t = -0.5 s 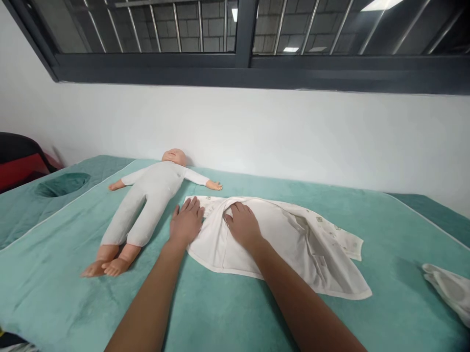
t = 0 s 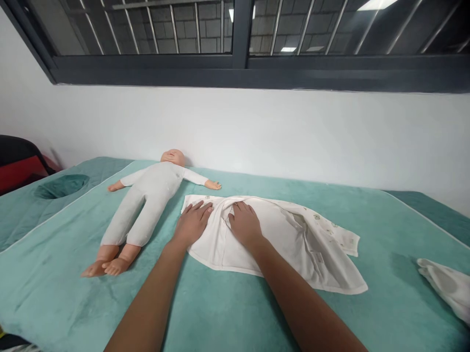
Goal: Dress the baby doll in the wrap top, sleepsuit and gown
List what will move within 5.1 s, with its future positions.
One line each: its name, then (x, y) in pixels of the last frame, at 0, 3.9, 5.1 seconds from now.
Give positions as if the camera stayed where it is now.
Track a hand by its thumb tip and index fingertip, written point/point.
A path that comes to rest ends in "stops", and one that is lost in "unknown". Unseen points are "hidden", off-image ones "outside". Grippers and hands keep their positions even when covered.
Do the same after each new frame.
baby doll: (156, 186) (147, 180) (276, 220)
white printed wrap top: (278, 238) (246, 237) (246, 237)
left hand: (209, 211)/(213, 205) (131, 178)/(146, 184) (247, 214)/(247, 226)
right hand: (231, 213)/(230, 207) (163, 156)/(161, 163) (262, 179)/(264, 176)

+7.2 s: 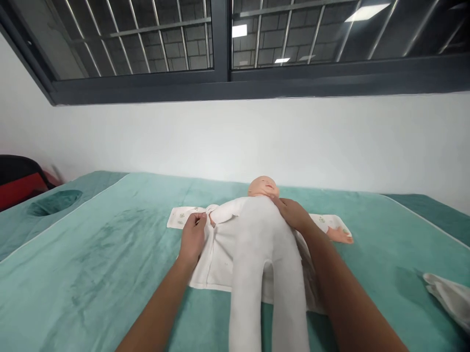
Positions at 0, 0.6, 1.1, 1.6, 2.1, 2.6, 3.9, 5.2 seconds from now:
baby doll: (263, 237) (242, 250) (252, 250) (259, 255) (260, 257) (250, 249) (271, 274) (242, 259)
white printed wrap top: (224, 252) (284, 255) (261, 258) (297, 266) (301, 270) (299, 263) (299, 255) (239, 247)
left hand: (204, 214)/(207, 220) (228, 200)/(228, 205) (227, 226)/(231, 226) (276, 231)/(279, 223) (303, 230)/(302, 215) (287, 219)/(287, 211) (260, 196)/(264, 201) (182, 225)/(183, 215)
right hand: (273, 195)/(275, 208) (249, 202)/(247, 209) (255, 202)/(255, 216) (305, 219)/(303, 231) (304, 231)/(301, 220) (316, 218)/(310, 227) (285, 272)/(265, 238) (254, 219)/(247, 206)

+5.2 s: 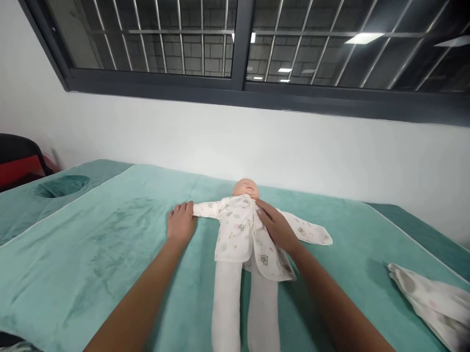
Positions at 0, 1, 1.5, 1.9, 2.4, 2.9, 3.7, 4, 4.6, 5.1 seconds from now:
baby doll: (248, 244) (247, 246) (247, 247) (247, 243) (246, 213) stops
white printed wrap top: (248, 233) (249, 236) (249, 236) (249, 230) (248, 199) (247, 201) stops
white printed baby pants: (437, 303) outside (324, 309) (326, 311) (292, 262) (293, 264) (289, 255) (252, 232) (197, 298) (215, 272)
left hand: (193, 214)/(193, 207) (211, 247)/(218, 240) (236, 262)/(223, 238) (235, 242)/(228, 224) (239, 207)/(233, 195) (229, 207)/(228, 203) (269, 216)/(270, 213) (250, 170)/(255, 172) unknown
right hand: (260, 211)/(253, 201) (455, 332)/(456, 331) (312, 267)/(302, 262) (283, 245)/(271, 241) (272, 207)/(261, 201) (277, 212)/(270, 216) (280, 222)/(272, 219) (295, 213)/(284, 222) unknown

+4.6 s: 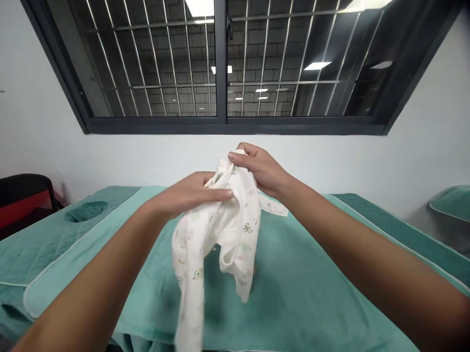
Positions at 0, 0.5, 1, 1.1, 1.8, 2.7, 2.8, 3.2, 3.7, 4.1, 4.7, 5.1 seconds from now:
white printed baby pants: (220, 220) (224, 221) (231, 223) (232, 226) (232, 227) (231, 236) (231, 237) (234, 259) (244, 272) (250, 258) (254, 248) (248, 236)
left hand: (231, 187)/(230, 186) (233, 195)/(234, 199) (230, 195)/(227, 213) (241, 210)/(233, 222) (226, 203)/(238, 203) (228, 202)/(236, 204) (232, 206)/(237, 207) (246, 234)/(249, 238) (251, 251)/(253, 250) (250, 237)/(249, 238) (253, 230)/(255, 226) (250, 221)/(249, 220)
right hand: (232, 156)/(239, 164) (236, 169)/(228, 174) (235, 191)/(228, 193) (236, 187)/(230, 188) (248, 184)/(236, 190) (239, 223)/(224, 222) (244, 217)/(228, 219) (247, 247)/(236, 243) (259, 256)/(252, 248) (262, 247)/(253, 240) (263, 242)/(261, 234) (264, 232)/(262, 227)

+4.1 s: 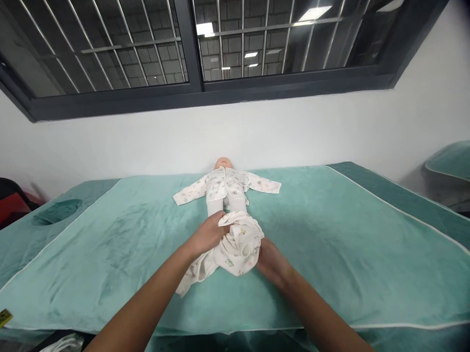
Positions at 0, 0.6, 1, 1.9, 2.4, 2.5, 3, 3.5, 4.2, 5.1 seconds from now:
white printed baby pants: (234, 246) (239, 234) (234, 221) (224, 220) (220, 230) (220, 236) (223, 229) (222, 232) (210, 257) (215, 248)
left hand: (232, 223)/(233, 223) (237, 215)/(240, 209) (234, 204)/(234, 203) (223, 198)/(227, 199) (217, 201)/(222, 203) (222, 215)/(226, 212) (217, 214)/(222, 211) (210, 210)/(221, 209) (193, 252)/(192, 245) (194, 243)/(197, 237)
right hand: (247, 232)/(238, 225) (249, 225)/(248, 217) (252, 214)/(250, 209) (230, 193)/(227, 191) (218, 209)/(213, 206) (219, 201)/(214, 199) (217, 208)/(212, 203) (216, 205)/(209, 204) (206, 242)/(211, 239) (211, 245)/(206, 237)

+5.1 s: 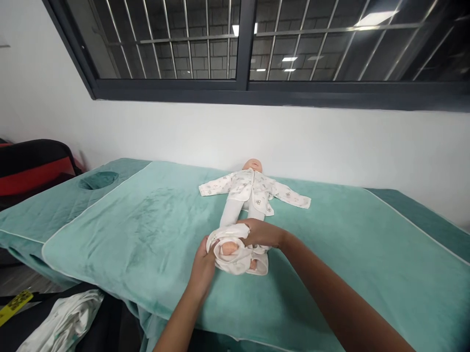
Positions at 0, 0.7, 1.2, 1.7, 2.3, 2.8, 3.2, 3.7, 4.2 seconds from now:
white printed wrap top: (251, 188) (251, 188) (251, 188) (251, 188) (262, 188) stops
white printed baby pants: (236, 249) (239, 245) (239, 240) (241, 240) (241, 240) (241, 241) (243, 244) (248, 225) (248, 233)
left hand: (222, 240)/(222, 234) (234, 243)/(224, 225) (218, 229)/(221, 223) (216, 219)/(223, 202) (232, 188)/(231, 191) (229, 212)/(229, 216) (232, 231)/(227, 229) (232, 195)/(231, 195) (238, 202)/(236, 205)
right hand: (238, 246)/(231, 236) (244, 246)/(234, 235) (242, 222)/(244, 224) (257, 211)/(257, 210) (297, 194)/(295, 199) (257, 225)/(262, 231) (263, 227)/(265, 230) (269, 198)/(274, 200) (266, 197)/(270, 201)

